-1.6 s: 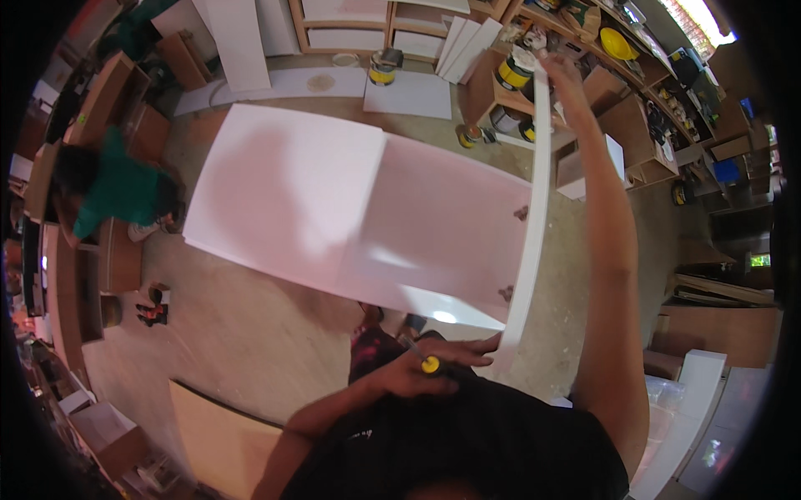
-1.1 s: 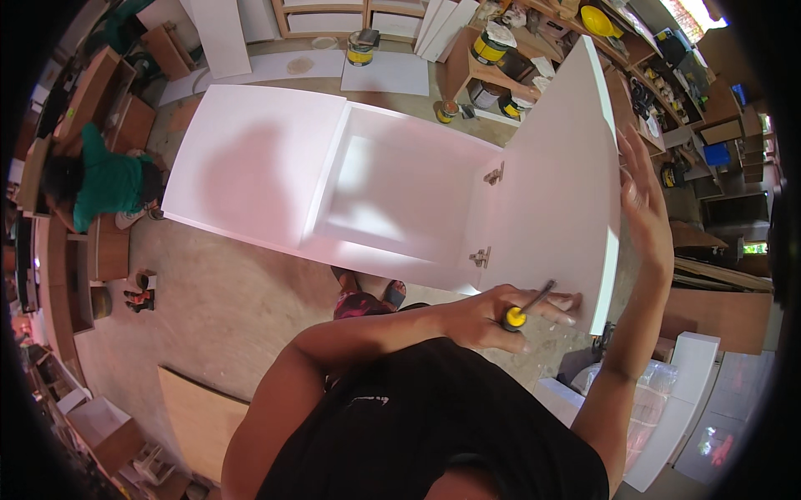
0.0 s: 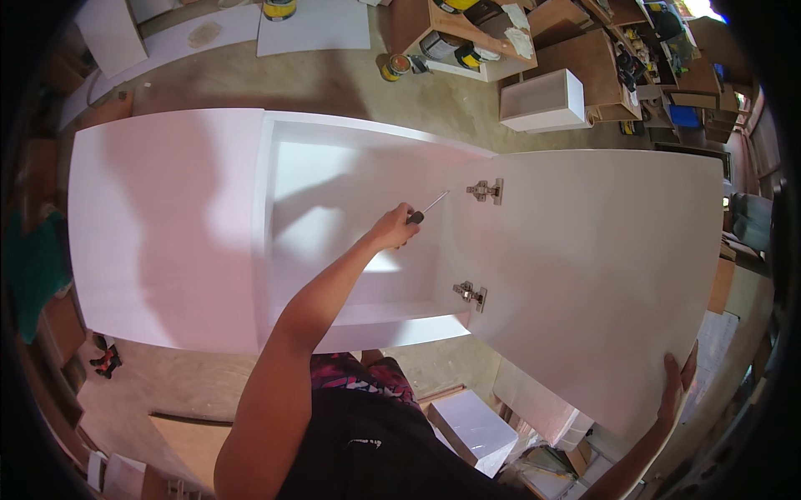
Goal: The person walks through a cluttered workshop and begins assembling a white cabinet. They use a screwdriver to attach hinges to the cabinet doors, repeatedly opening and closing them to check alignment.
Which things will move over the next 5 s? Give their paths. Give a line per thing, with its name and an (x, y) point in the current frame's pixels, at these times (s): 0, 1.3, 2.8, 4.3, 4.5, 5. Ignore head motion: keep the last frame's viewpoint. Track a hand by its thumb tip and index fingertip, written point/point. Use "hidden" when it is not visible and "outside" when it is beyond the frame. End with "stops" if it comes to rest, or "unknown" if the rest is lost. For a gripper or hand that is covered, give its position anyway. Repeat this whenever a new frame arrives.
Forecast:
yellow and black screwdriver: (419, 215) (443, 187) (442, 183) (450, 182) (437, 185) (424, 288)
left hand: (417, 226)/(416, 214) (436, 194)/(443, 185) (452, 182)/(445, 189) (451, 180)/(441, 183) (438, 194)/(429, 189) (421, 292)/(422, 286)
right hand: (673, 357)/(689, 333) (678, 379)/(692, 359) (674, 367)/(693, 354) (676, 365)/(694, 350) (676, 364)/(694, 350) (676, 352)/(690, 338)

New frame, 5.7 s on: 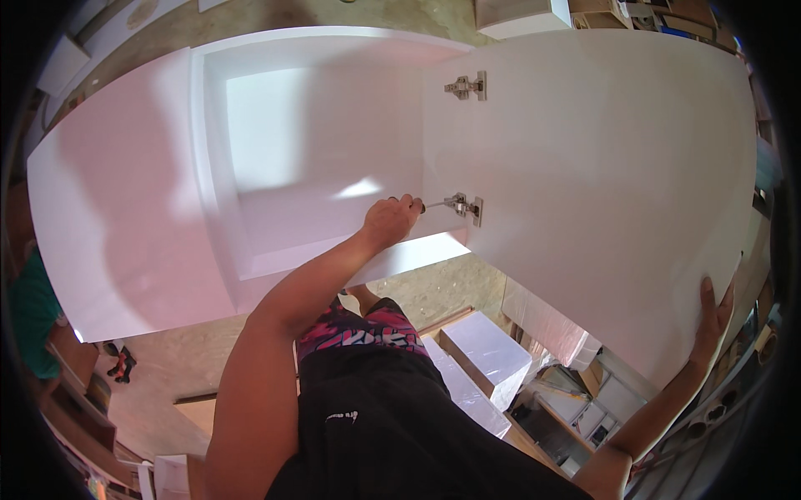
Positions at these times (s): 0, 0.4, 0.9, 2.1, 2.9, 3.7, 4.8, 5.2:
yellow and black screwdriver: (418, 207) (418, 209) (413, 214) (417, 213) (414, 212) (423, 209) (414, 88) (413, 89)
left hand: (414, 217)/(413, 207) (420, 212)/(417, 213) (420, 205)/(417, 218) (423, 207)/(426, 217) (423, 209)/(428, 210) (423, 215)/(427, 208) (420, 79)/(427, 85) (418, 80)/(424, 87)
right hand: (712, 278)/(724, 261) (711, 280)/(724, 263) (711, 279)/(724, 264) (713, 283)/(722, 269) (712, 289)/(727, 273) (711, 301)/(726, 285) (709, 301)/(722, 280) (709, 302)/(719, 284)

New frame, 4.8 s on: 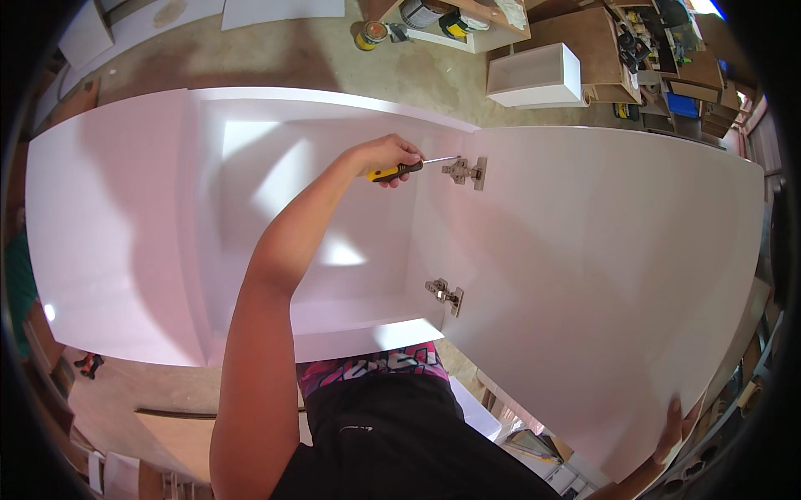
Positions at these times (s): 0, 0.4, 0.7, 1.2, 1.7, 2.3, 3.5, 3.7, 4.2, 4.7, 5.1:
left hand: (418, 159)/(424, 165) (416, 159)/(421, 166) (415, 162)/(420, 169) (412, 157)/(419, 172) (417, 163)/(418, 162) (418, 161)/(414, 171) (418, 173)/(410, 171) (410, 172)/(410, 167) (426, 170)/(423, 177) stops
right hand: (679, 402)/(697, 377) (679, 402)/(694, 381) (697, 373)/(711, 355) (720, 351)/(734, 321) (720, 352)/(734, 329) (714, 355)/(728, 327) stops

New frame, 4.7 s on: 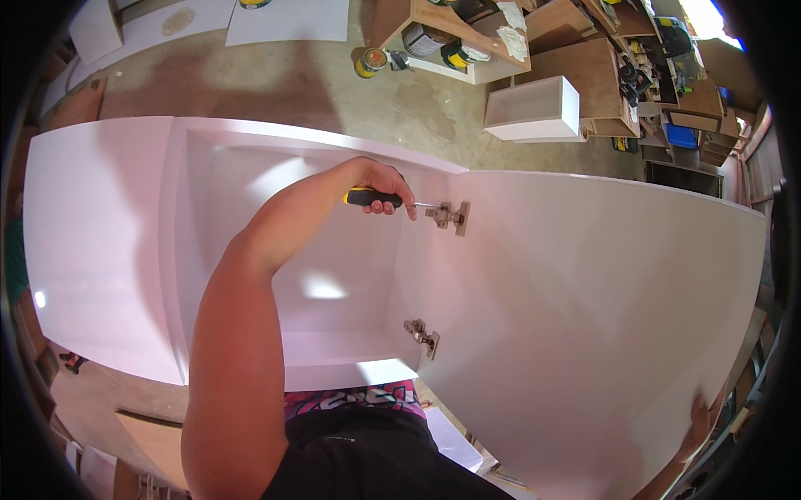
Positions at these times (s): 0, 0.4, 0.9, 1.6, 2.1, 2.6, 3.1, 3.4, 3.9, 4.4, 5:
yellow and black screwdriver: (390, 200) (387, 209) (314, 261) (208, 452) (268, 488) (257, 471) (205, 447) (189, 436) (187, 439) (188, 444) (224, 458)
white hinged cabinet door: (588, 319) (587, 323) (584, 370) (284, 317) (296, 267) (314, 256) stops
left hand: (412, 209)/(411, 220) (411, 214)/(406, 219) (343, 267)/(339, 271) (208, 440)/(213, 443) (257, 476)/(265, 477) (250, 457)/(256, 463) (204, 431)/(206, 434) (194, 427)/(194, 425) (195, 445)/(193, 441) (198, 444)/(196, 439) (229, 454)/(227, 450)
right hand: (701, 400)/(715, 369) (701, 402)/(717, 372) (695, 435)/(742, 345) (111, 343)/(145, 288) (149, 271)/(161, 228) (296, 338)/(280, 308) (399, 389)/(415, 375) (362, 397)/(364, 391) (279, 486)/(275, 464) unknown

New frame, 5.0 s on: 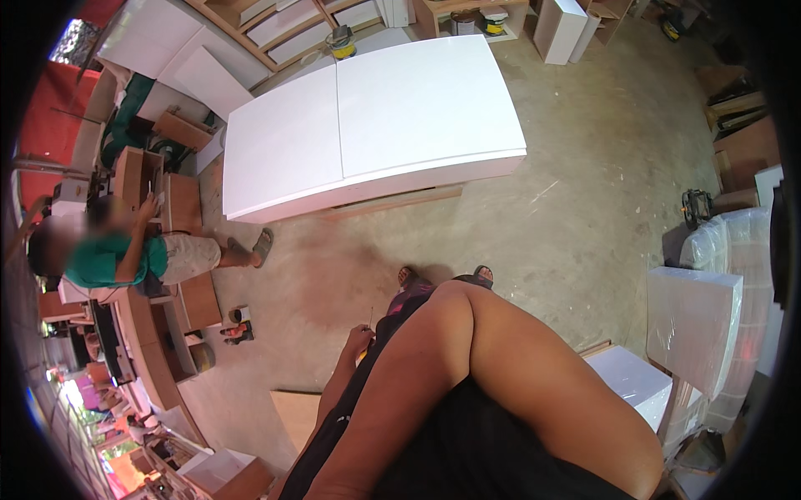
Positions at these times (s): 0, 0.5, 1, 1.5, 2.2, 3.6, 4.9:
yellow and black screwdriver: (367, 340) (391, 349) (374, 340) (337, 296) (335, 289) (313, 326) (316, 299)
left hand: (372, 334)/(372, 332) (395, 337)/(393, 336) (381, 326)/(383, 327) (343, 286)/(342, 288) (339, 278)/(340, 286) (318, 315)/(318, 319) (327, 290)/(324, 292)
right hand: outside outside (365, 307)/(367, 295) (508, 252)/(514, 266) (347, 123)/(350, 124) (270, 96)/(283, 91) (466, 59)/(471, 53)

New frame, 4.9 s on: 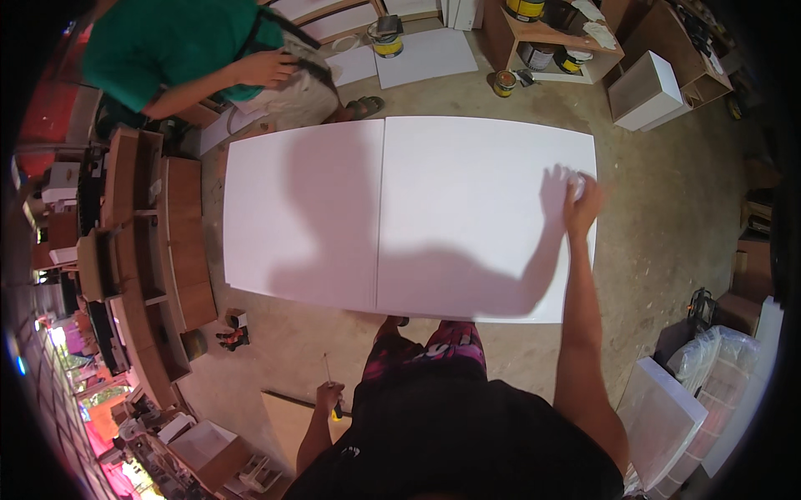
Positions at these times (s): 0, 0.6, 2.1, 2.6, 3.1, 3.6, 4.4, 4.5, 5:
yellow and black screwdriver: (333, 392) (295, 358) hidden (334, 417) (338, 368) (374, 316) (477, 418) (515, 431) (516, 233)
white hinged cabinet door: (488, 215) (488, 215) (488, 215) (488, 215) (478, 216) (479, 209) (608, 226) (644, 227) (688, 236)
left hand: (344, 385)/(341, 386) (306, 357)/(310, 354) (353, 414)/(357, 416) (342, 410)/(342, 407) (351, 366)/(351, 360) (385, 318)/(386, 304) (460, 453)/(528, 423) (498, 457)/(558, 435) (523, 230)/(522, 229)
right hand: (571, 185)/(580, 176) (408, 320)/(411, 314) (414, 129)/(418, 119) (406, 127)/(410, 117) (414, 125)/(415, 122) (417, 105)/(415, 104) (574, 262)/(656, 148) (654, 273)/(713, 173) (767, 289)/(767, 230)

